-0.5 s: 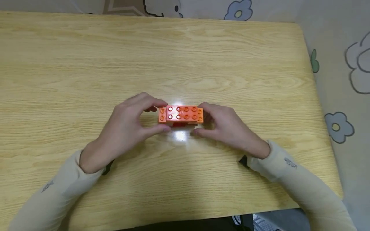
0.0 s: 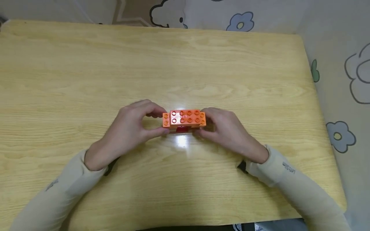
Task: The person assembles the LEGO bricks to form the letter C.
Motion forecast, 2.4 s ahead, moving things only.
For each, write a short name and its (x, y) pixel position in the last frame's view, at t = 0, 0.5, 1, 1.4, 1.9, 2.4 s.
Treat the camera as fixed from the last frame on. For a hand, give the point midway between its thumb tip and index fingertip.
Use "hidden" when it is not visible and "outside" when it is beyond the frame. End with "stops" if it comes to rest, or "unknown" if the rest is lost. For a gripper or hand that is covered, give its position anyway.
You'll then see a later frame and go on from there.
multicolored C-shaped LEGO assembly: (184, 121) (183, 108) (182, 102) (183, 101) stops
left hand: (167, 123) (168, 105) (169, 94) (170, 92) stops
right hand: (196, 126) (199, 120) (197, 114) (197, 112) (196, 110) (197, 109)

